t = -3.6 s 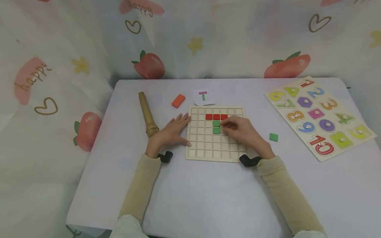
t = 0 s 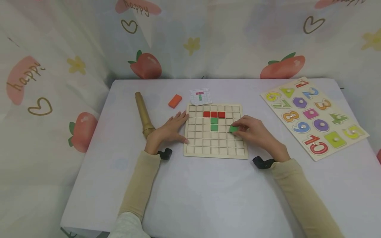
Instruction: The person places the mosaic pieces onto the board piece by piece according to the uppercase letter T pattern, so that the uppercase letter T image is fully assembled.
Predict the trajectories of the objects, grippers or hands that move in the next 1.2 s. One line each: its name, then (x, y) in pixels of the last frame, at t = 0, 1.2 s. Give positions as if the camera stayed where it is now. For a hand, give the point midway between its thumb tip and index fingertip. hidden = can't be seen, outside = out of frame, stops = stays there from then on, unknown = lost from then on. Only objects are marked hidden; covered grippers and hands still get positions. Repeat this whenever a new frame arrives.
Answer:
green square mosaic tile: (234, 130) (214, 134)
right hand: (240, 131) (221, 135)

